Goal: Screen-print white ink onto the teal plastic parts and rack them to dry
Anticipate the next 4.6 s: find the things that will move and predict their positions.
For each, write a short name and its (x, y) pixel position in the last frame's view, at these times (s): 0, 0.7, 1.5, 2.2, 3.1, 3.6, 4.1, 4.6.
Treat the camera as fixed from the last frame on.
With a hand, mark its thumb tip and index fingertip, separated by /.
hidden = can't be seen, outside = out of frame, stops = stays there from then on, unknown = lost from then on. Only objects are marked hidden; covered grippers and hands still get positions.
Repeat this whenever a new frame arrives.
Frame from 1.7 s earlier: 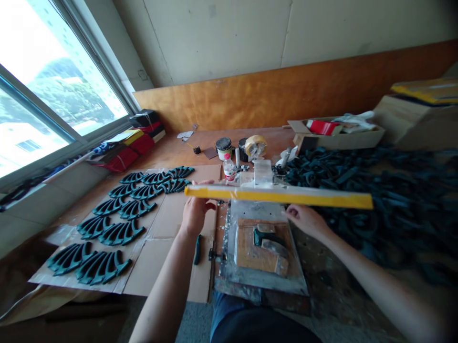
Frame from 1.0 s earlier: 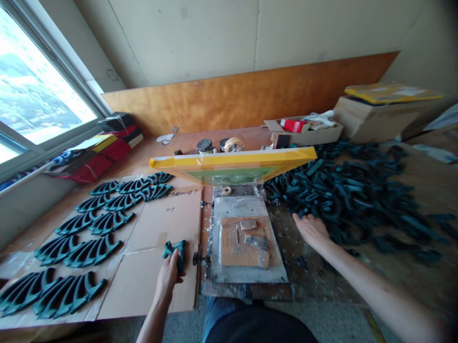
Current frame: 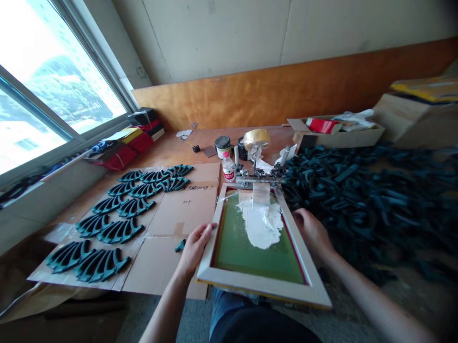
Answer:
yellow-edged screen printing frame: (255, 235) (253, 237) (267, 178) (247, 165) (266, 183) (254, 238) (254, 237) (259, 231)
squeegee: (261, 194) (262, 230) (261, 167) (261, 167) (261, 167) (260, 211) (261, 237) (260, 188)
teal plastic handle: hidden hidden (264, 234) (172, 256) (173, 257) stops
left hand: (212, 225)/(216, 223) (221, 238)/(218, 230) (198, 175)/(212, 176) (182, 248)/(186, 259) (194, 182)/(210, 184) (220, 239)/(216, 229) (220, 239)/(217, 231) (205, 215)/(213, 216)
right hand: (291, 215)/(289, 213) (268, 238)/(266, 242) (282, 216)/(286, 219) (344, 258)/(343, 252) (277, 240)/(263, 233) (262, 215)/(260, 208) (268, 239)/(264, 243) (279, 185)/(278, 177)

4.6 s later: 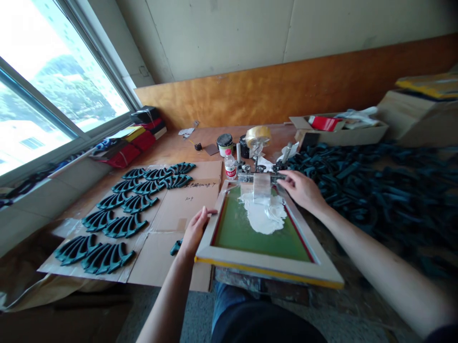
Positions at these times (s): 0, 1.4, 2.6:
yellow-edged screen printing frame: (260, 227) (265, 161) (255, 233)
squeegee: (262, 185) hidden (272, 233)
right hand: (280, 181)/(280, 174) (301, 238)/(290, 228) (273, 238)/(271, 242)

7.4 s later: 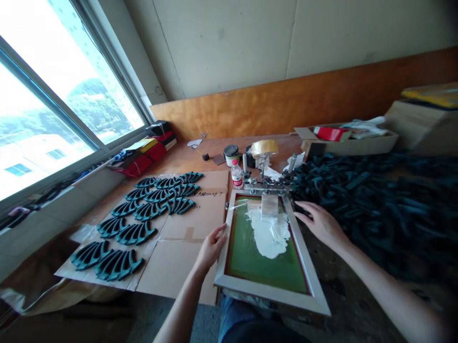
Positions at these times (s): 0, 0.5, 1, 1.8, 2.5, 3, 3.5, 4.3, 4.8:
yellow-edged screen printing frame: (263, 246) (263, 247) (264, 246) (278, 198) (269, 171) (269, 171) (265, 240) (263, 245) (266, 238)
squeegee: (270, 207) (275, 217) (278, 241) (266, 177) (266, 177) (266, 177) (266, 177) (268, 239) (265, 198)
teal plastic handle: hidden hidden hidden (274, 241) (229, 249) (201, 254) stops
left hand: (228, 232)/(227, 227) (228, 239)/(229, 234) (228, 240)/(229, 234) (212, 187)/(223, 189) unknown
right hand: (296, 214)/(294, 205) (277, 219)/(275, 217) (281, 248)/(276, 250) (293, 215)/(296, 216) (369, 280)/(349, 271) (292, 241)/(287, 237) (298, 231)/(292, 227) (277, 244)/(271, 248) (272, 198)/(269, 182)

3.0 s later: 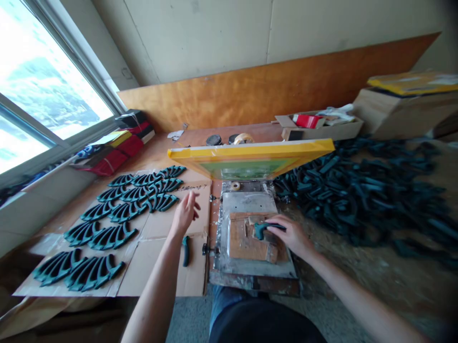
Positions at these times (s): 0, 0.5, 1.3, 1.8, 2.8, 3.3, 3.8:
yellow-edged screen printing frame: (249, 160) (246, 229) (246, 233) (247, 227) (246, 161) (246, 161) (248, 225)
squeegee: (245, 167) (245, 167) (246, 229) (243, 188) hidden hidden (247, 186)
teal plastic handle: (266, 228) hidden hidden hidden hidden (167, 256) (167, 256)
left hand: (189, 186)/(197, 184) (200, 221)/(206, 219) (212, 237)/(210, 228) (199, 218)/(205, 214) unknown
right hand: (272, 226)/(267, 223) (277, 216)/(272, 213) (259, 231)/(253, 235) (253, 187)/(250, 171) (322, 211)/(311, 210) (273, 224)/(260, 216) (278, 208)/(270, 203)

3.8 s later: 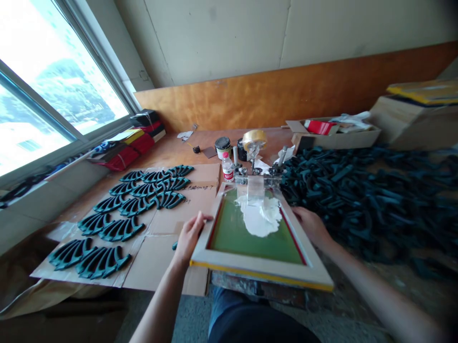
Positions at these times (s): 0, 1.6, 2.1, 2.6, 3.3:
yellow-edged screen printing frame: (255, 229) (265, 162) (257, 164) (257, 164) (255, 232)
teal plastic handle: hidden (261, 231) (183, 249) (178, 254) (171, 257)
left hand: (205, 214)/(213, 215) (198, 168)/(209, 169) (207, 239)/(212, 248) (186, 244)/(184, 258) (207, 218)/(212, 215)
right hand: (287, 214)/(278, 209) (272, 228)/(278, 230) (296, 229)/(286, 228) (296, 223)/(293, 219) unknown

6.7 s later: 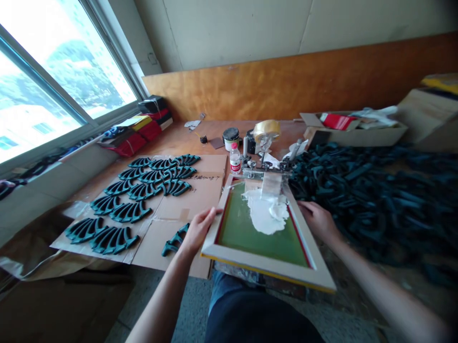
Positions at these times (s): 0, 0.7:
squeegee: (271, 185) (270, 223)
left hand: (216, 207)/(222, 208) (222, 227)/(220, 219)

